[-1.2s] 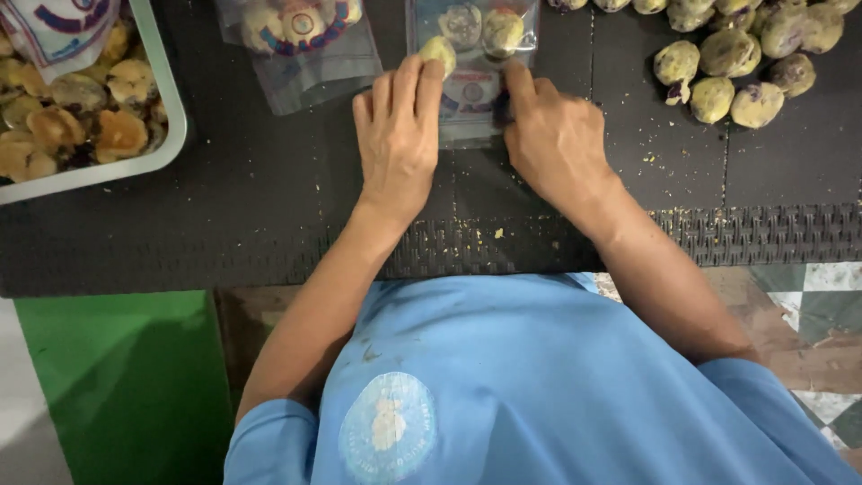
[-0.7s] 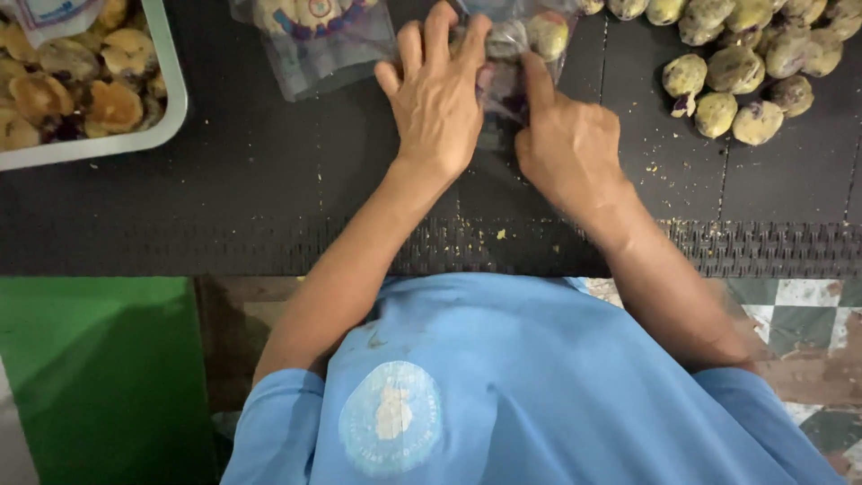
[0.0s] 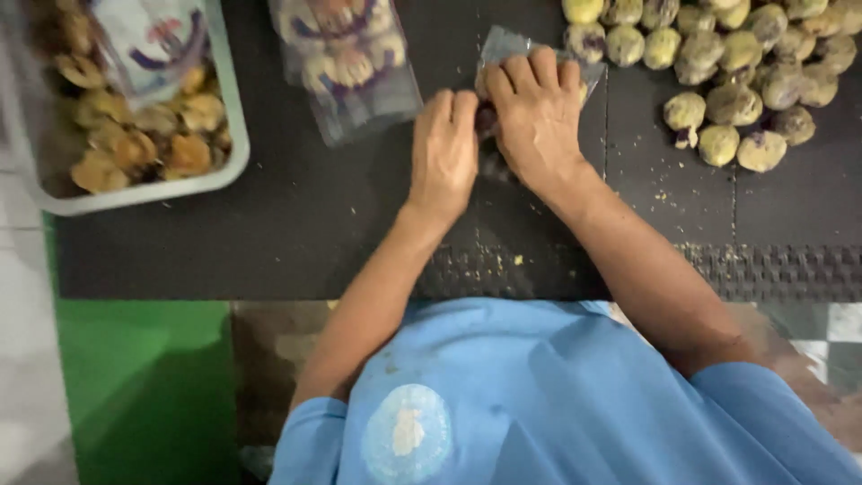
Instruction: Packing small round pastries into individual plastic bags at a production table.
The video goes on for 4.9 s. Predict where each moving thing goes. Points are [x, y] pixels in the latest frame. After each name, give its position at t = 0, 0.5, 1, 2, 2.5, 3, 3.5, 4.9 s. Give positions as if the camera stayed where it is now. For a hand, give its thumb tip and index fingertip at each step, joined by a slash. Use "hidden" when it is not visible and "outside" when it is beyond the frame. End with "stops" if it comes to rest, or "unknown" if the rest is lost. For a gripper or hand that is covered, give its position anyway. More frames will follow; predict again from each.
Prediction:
clear printed plastic pastry bag: [528, 92] [502, 107] [488, 105] [496, 103] [495, 97] [498, 103] [497, 106] [488, 103]
round purple-speckled pastry: [586, 42] [586, 42] [586, 42] [600, 50] [564, 154] hidden hidden hidden
round yellow-green pastry: [624, 44] [624, 44] [624, 44] [624, 44] [624, 44] [619, 77] [573, 157] hidden
round pale yellow pastry: [661, 48] [661, 48] [661, 48] [661, 48] [661, 48] [661, 48] [661, 48] [545, 146]
left hand: [465, 114]/[471, 123] [483, 130]/[497, 111] [470, 145]/[486, 105] [513, 147]/[524, 106] [522, 139]/[524, 104] [514, 145]/[524, 104] [521, 141]/[522, 105] [526, 146]/[535, 132]
right hand: [498, 86]/[496, 86] [548, 142]/[547, 115] [558, 123]/[518, 58] [587, 59]/[596, 54] [559, 151]/[577, 152] [607, 94]/[627, 42] [556, 173]/[586, 150] [531, 154]/[558, 139]

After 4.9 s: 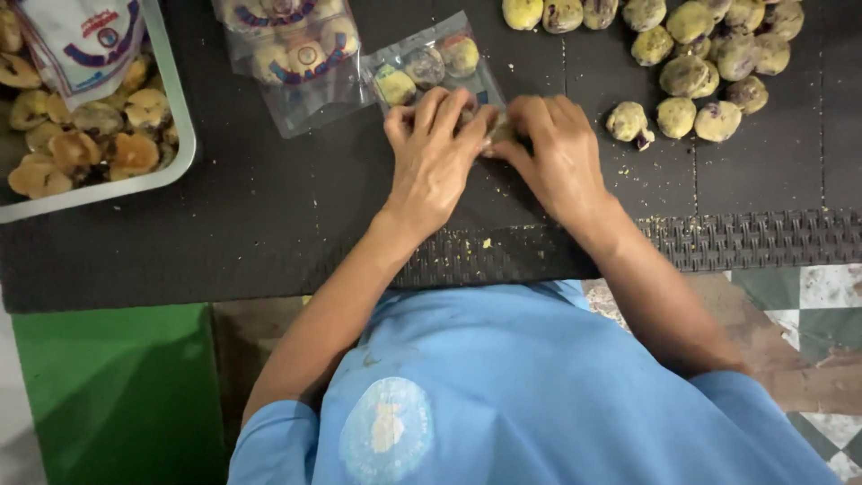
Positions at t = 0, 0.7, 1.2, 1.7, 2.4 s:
clear printed plastic pastry bag: [442, 88] [426, 89] [461, 96] [469, 91] [440, 88]
round pale yellow pastry: [502, 128] [500, 109] [498, 96] [502, 97] hidden
left hand: [483, 129]/[490, 114] [468, 101]/[477, 91] [458, 149]/[454, 82] [435, 113]/[443, 107] [428, 83]/[376, 112]
right hand: [490, 138]/[515, 120] [486, 143]/[487, 145] [514, 151]/[506, 147] [516, 151]/[510, 148] [480, 142]/[456, 133]

